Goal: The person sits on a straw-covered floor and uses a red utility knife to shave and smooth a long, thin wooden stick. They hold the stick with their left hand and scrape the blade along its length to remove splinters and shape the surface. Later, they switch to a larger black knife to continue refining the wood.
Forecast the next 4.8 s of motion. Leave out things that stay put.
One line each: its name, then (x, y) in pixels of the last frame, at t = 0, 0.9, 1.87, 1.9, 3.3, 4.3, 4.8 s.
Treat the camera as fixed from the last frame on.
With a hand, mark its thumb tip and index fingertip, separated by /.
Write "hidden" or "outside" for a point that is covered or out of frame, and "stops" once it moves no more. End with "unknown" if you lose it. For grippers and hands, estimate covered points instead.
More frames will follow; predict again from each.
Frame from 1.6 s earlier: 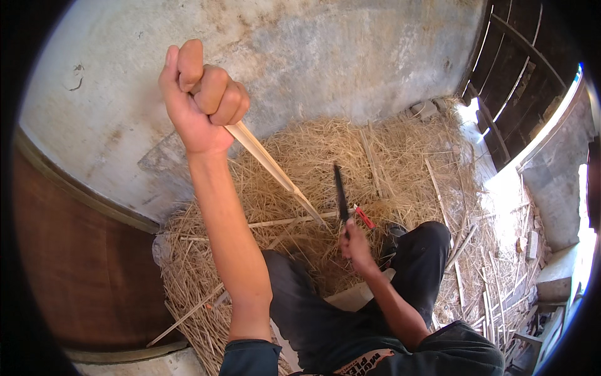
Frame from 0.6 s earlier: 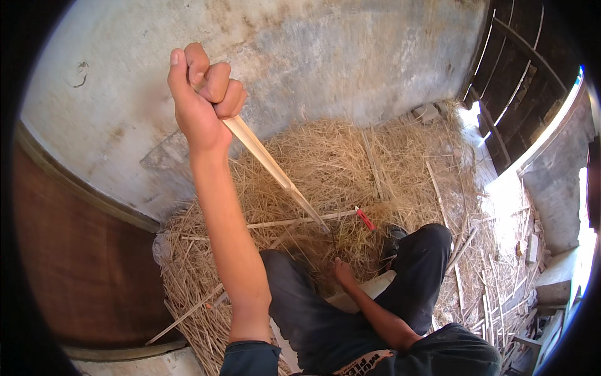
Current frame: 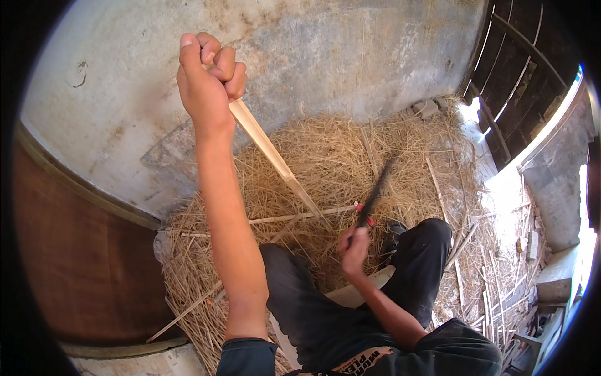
large black knife: (370, 202) (368, 169) (332, 189) (337, 182) hidden (328, 214) (329, 204)
left hand: (189, 35)/(207, 61) (201, 38)/(217, 62) (199, 46)/(229, 65) (199, 46)/(229, 65) (221, 125)/(241, 79) (287, 154)/(282, 179) (291, 160)/(282, 182)
right hand: (357, 226)/(347, 234) (359, 207)/(349, 212) (340, 215)/(333, 233) (345, 211)/(337, 230) (343, 248)/(341, 261) (339, 227)/(331, 238) (339, 225)/(335, 238)

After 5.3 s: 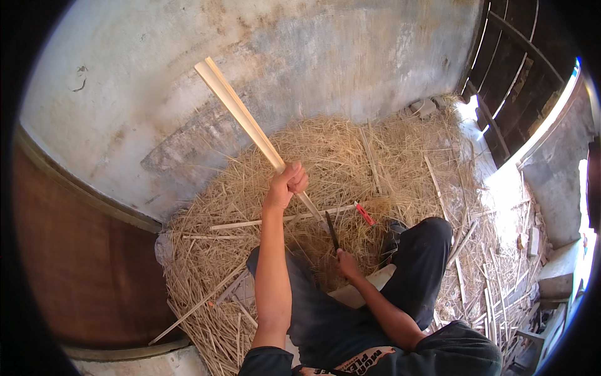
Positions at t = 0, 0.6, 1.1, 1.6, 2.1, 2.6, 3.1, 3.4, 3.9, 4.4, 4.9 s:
long bamboo stick: (268, 150) (267, 149) (272, 146) (272, 139) (273, 141) (275, 140) (266, 145) stops
large black knife: (332, 235) (340, 201) (334, 225) (355, 224) (347, 205) (339, 204) (322, 218) (340, 185) (333, 233) (340, 241) (340, 241)
left hand: (293, 160)/(284, 182) (299, 168)/(285, 186) (295, 159)/(287, 182) (277, 147)/(287, 153) (291, 143)/(299, 147) (269, 145)/(290, 157) (262, 150)/(284, 161) (258, 154)/(279, 163) (262, 153)/(285, 164) (257, 153)/(281, 164) (258, 150)/(282, 160)
right hand: (338, 248)/(338, 258) (354, 220)/(345, 234) (341, 239)/(339, 250) (356, 239)/(353, 249) (354, 227)/(344, 236) (348, 223)/(343, 235) (330, 238)/(329, 249) (346, 213)/(339, 225) (336, 249)/(334, 258) (344, 233)/(348, 235) outside

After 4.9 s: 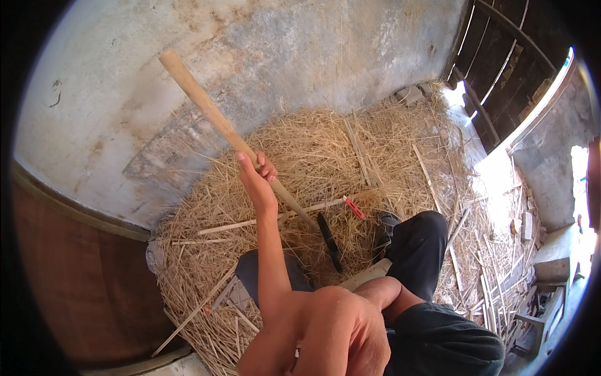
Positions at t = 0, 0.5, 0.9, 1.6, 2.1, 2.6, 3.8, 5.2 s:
long bamboo stick: (242, 149) (236, 146) (234, 146) (259, 133) (266, 105) (322, 127) (359, 221) (352, 199)
red utility knife: (354, 208) (354, 208) (354, 208) (354, 210) (366, 190) (410, 170) (407, 155) (362, 228)
left hand: (236, 154)/(262, 163) (234, 156)/(259, 164) (239, 156)/(261, 160) (290, 169)/(286, 156) (292, 132)/(282, 106) (292, 157)/(288, 115) (346, 252)/(347, 238) (327, 259)/(327, 270)
right hand: outside outside (344, 151)/(340, 155) (352, 219)/(359, 216) (362, 197)/(365, 197) (413, 180)/(392, 176) (401, 164)/(375, 164) (365, 246)/(365, 222)

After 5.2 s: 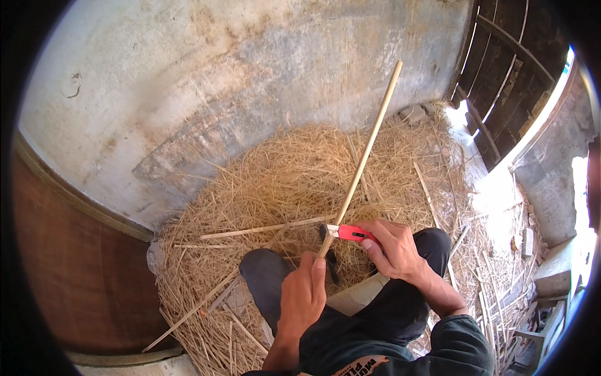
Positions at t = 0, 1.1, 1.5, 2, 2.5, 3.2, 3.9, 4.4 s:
long bamboo stick: (346, 205) (348, 228) (344, 221) (348, 212) (348, 224) (347, 215) (347, 219) (342, 221)
red utility knife: (355, 234) (424, 148) (354, 238) (345, 248) (401, 165) (345, 247) (347, 247) (359, 237)
left hand: (318, 258)/(319, 271) (317, 285)/(315, 294) (319, 274)/(320, 286) (324, 268)/(320, 277) (319, 287)/(316, 294) (324, 271)/(319, 277) (322, 276)/(318, 283) (313, 279)/(319, 293)
right hand: (355, 249)/(357, 226) (418, 155)/(417, 148) (356, 242)/(358, 230) (344, 257)/(348, 242) (399, 175)/(399, 171) (342, 256)/(346, 242) (346, 253)/(350, 238) (358, 242)/(361, 230)

